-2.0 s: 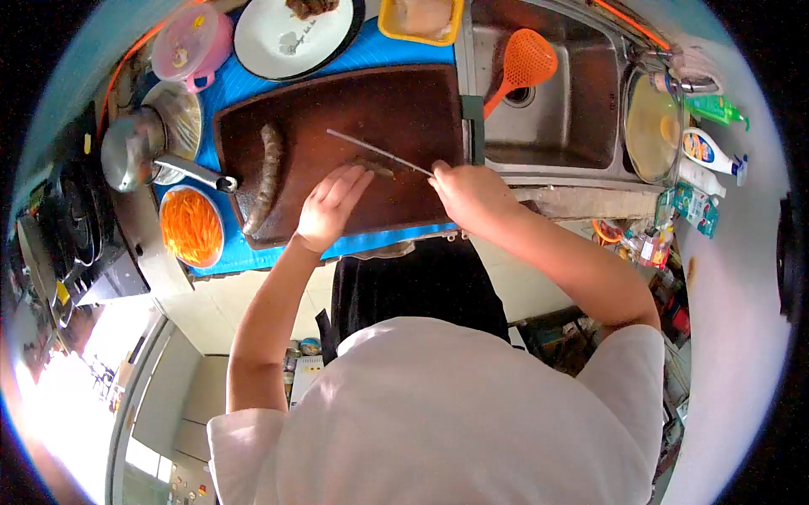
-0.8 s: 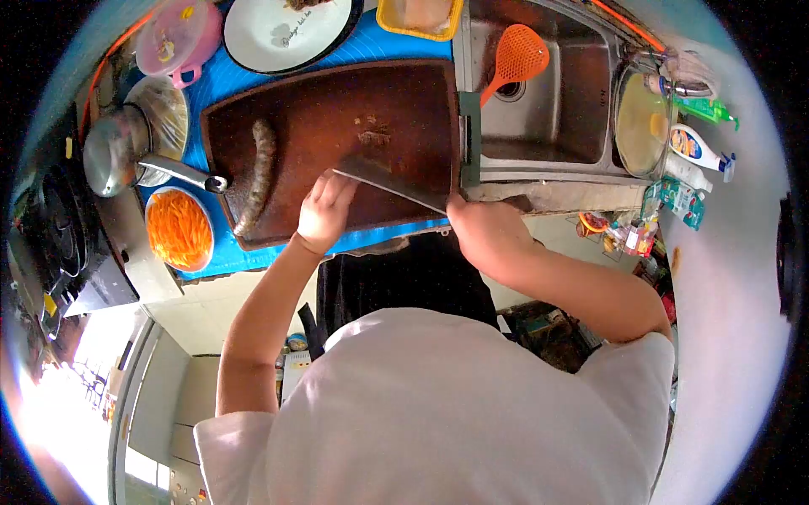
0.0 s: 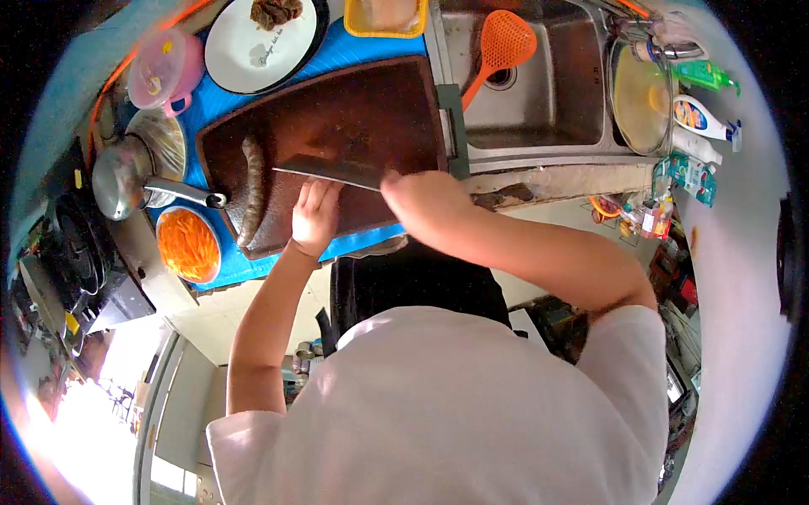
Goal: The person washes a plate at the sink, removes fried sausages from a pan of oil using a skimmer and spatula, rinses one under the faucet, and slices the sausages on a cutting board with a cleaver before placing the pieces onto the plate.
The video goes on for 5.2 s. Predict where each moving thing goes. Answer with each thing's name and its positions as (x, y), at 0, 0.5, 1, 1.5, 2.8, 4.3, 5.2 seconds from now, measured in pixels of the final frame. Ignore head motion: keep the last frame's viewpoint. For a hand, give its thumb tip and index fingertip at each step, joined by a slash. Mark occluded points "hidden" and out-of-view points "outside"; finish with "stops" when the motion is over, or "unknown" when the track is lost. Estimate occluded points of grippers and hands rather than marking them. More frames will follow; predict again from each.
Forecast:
steel cleaver: (331, 173) (355, 175) (346, 173) (353, 165) (387, 184) (354, 177) (372, 176)
partly sliced fried sausage: hidden hidden hidden (339, 182) (303, 204) stops
thin fried sausage slice: hidden hidden hidden (358, 176) (338, 147) hidden hidden
left hand: (329, 197)/(341, 179) (333, 200)/(346, 180) (332, 201)/(346, 179) (332, 201)/(342, 181) (320, 156)/(321, 147) (330, 194)/(335, 182) (337, 149)/(336, 141)
right hand: (401, 200)/(407, 195) (426, 199)/(428, 192) (413, 197)/(416, 191) (415, 186)/(418, 178) (455, 211)/(455, 202) (429, 197)/(418, 179) (445, 177)/(443, 167)

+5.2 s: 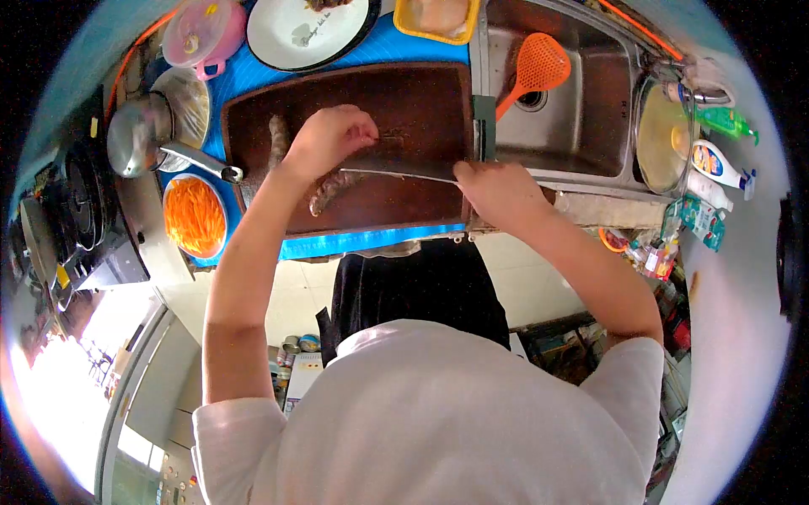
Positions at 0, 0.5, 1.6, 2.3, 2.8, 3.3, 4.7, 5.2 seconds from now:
steel cleaver: (401, 173) (384, 178) (368, 176) (383, 178) (357, 164) (363, 166) (361, 183) (347, 172)
left hand: (369, 140)/(370, 132) (351, 200)/(365, 177) (349, 192)/(360, 175) (351, 192)/(361, 179) (358, 186)/(364, 173) (354, 189)/(368, 174) (344, 197)/(356, 181) (342, 193)/(356, 176)
right hand: (473, 186)/(474, 176) (447, 211)/(452, 201) (440, 223)/(433, 204) (455, 224)/(451, 214) (420, 207)/(423, 198) (430, 207)/(431, 199) (426, 232)/(430, 224) (414, 217)/(417, 207)

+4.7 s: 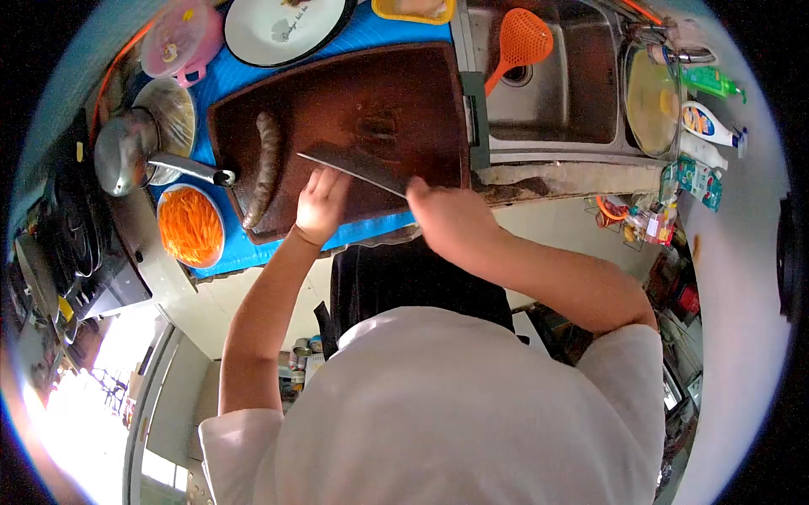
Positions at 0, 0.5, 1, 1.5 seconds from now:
steel cleaver: (356, 168) (342, 159) (378, 167) (341, 150)
right hand: (429, 211)/(431, 203) (414, 197)/(416, 187) (444, 207)/(445, 197) (412, 179)/(409, 163)

